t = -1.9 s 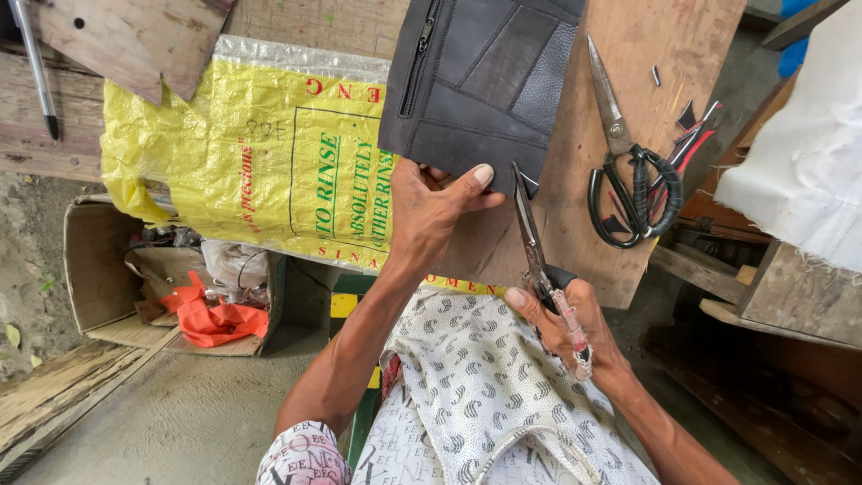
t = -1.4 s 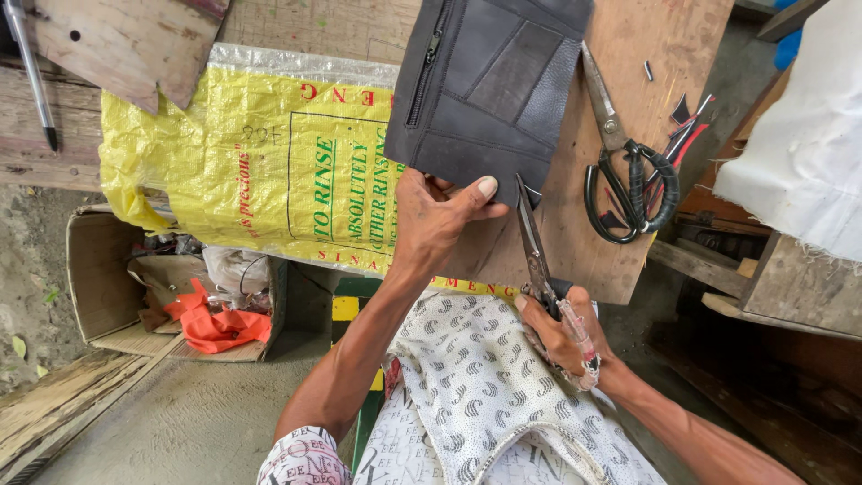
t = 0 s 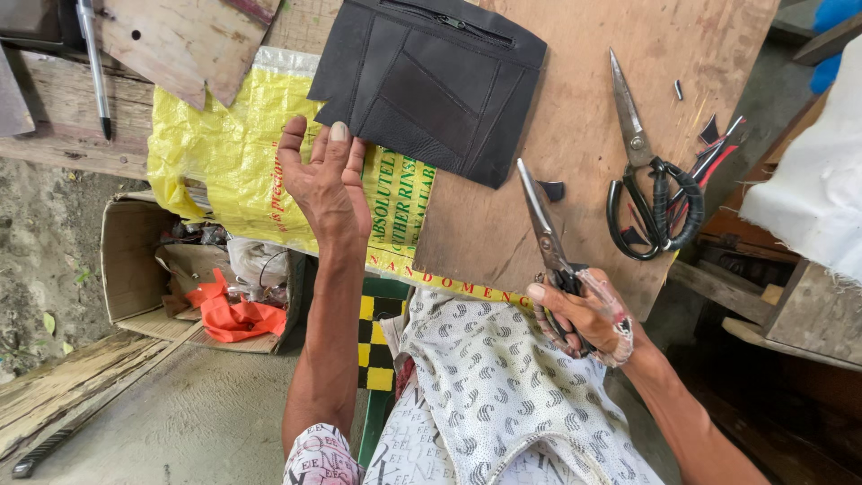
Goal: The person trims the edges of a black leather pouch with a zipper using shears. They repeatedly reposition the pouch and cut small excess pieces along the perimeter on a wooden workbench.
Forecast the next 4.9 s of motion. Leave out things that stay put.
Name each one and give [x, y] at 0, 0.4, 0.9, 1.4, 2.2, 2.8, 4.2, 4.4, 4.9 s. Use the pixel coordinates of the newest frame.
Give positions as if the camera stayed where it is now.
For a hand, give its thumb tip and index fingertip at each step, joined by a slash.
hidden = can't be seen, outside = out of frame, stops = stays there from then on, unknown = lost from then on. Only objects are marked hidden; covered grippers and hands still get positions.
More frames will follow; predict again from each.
black leather zipper pouch: [427, 88] [425, 89] [450, 61] [491, 75] [495, 80] [499, 83] [506, 85] [508, 85] [519, 80]
shears with cloth-wrapped handle: [554, 256] [549, 254] [574, 254] [576, 230] [578, 224] [582, 226] [592, 239] [592, 239] [589, 246]
left hand: [341, 132]/[300, 116] [422, 159]/[421, 136] [499, 127]/[487, 95] [546, 146]/[535, 110] [552, 148]/[542, 115] [558, 151]/[545, 114] [558, 156]/[552, 116] [558, 158]/[551, 118] [555, 163]/[555, 123]
right hand: [535, 290]/[564, 321] [533, 282]/[571, 316] [540, 287]/[544, 298] [546, 269]/[548, 269] [553, 258]/[556, 265] [562, 269]/[555, 265] [579, 284]/[580, 287] stops

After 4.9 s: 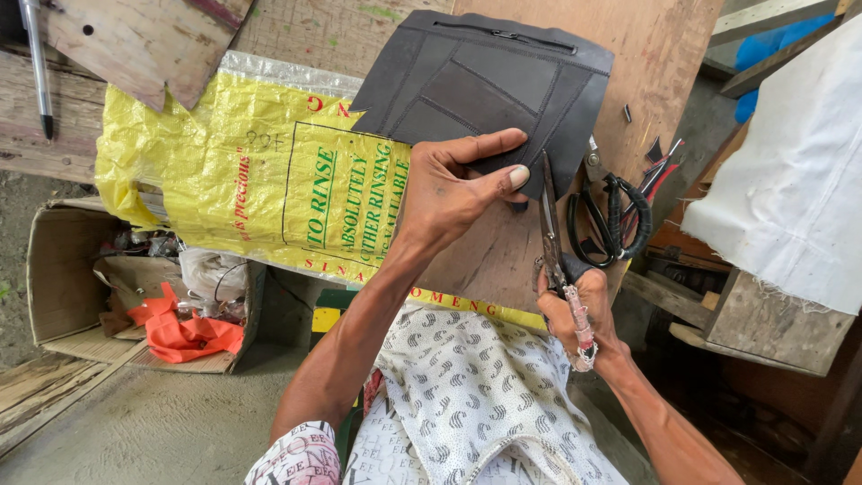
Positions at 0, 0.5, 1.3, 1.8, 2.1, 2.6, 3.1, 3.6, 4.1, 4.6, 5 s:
black leather zipper pouch: [485, 94] [474, 93] [470, 94] [465, 96] [512, 83] [498, 81] [509, 78] [498, 130] [509, 79] [517, 49] [521, 60]
shears with cloth-wrapped handle: [552, 252] [548, 264] [545, 259] [535, 271] [549, 306] [535, 286] [534, 289] [522, 301] [532, 264] [552, 257] [564, 253]
left hand: [520, 174]/[519, 136] [519, 169]/[514, 131] [513, 172]/[509, 134] [509, 173]/[507, 137] [465, 155]/[460, 102] [469, 173]/[463, 157] [482, 168]/[477, 165] [475, 221]/[474, 201] [482, 172]/[484, 147] [464, 140]/[451, 112] [443, 147]/[424, 111]
right hand: [544, 295]/[544, 297] [534, 304]/[534, 306] [515, 294]/[546, 315] [520, 300]/[531, 324] [521, 335]/[535, 351] [509, 318]/[522, 337] [527, 314]/[525, 339] [507, 331]/[519, 332] [514, 292]/[536, 301] [531, 285]/[548, 294] [545, 280]/[554, 290]

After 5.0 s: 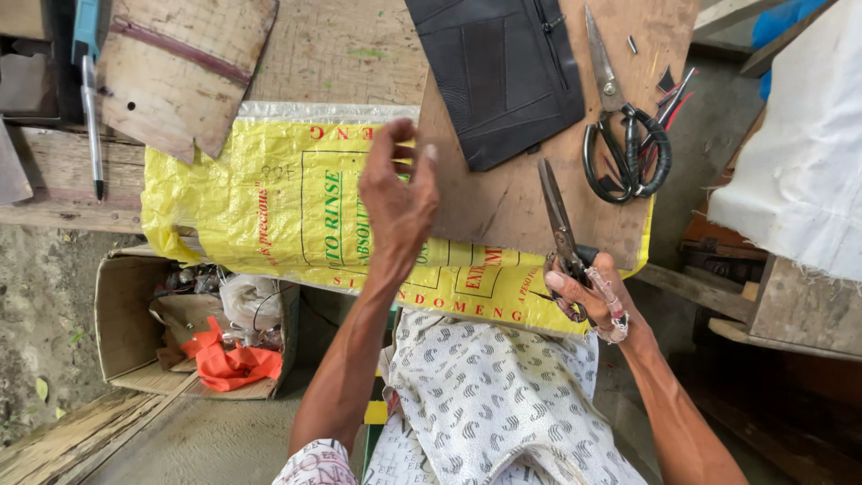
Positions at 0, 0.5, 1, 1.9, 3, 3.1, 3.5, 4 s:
black leather zipper pouch: [494, 63] [494, 63] [494, 63] [505, 61] [512, 97] stops
shears with cloth-wrapped handle: [566, 248] [557, 250] [546, 235] [546, 238] [529, 262] [528, 253] stops
left hand: [433, 156]/[411, 124] [437, 186]/[416, 152] [440, 84]/[430, 111] [485, 117]/[442, 44] [500, 193]/[492, 132] stops
right hand: [547, 277]/[560, 286] [542, 280]/[557, 291] [545, 253]/[554, 286] [543, 253]/[552, 287] [513, 295]/[519, 301] [512, 284]/[517, 292] stops

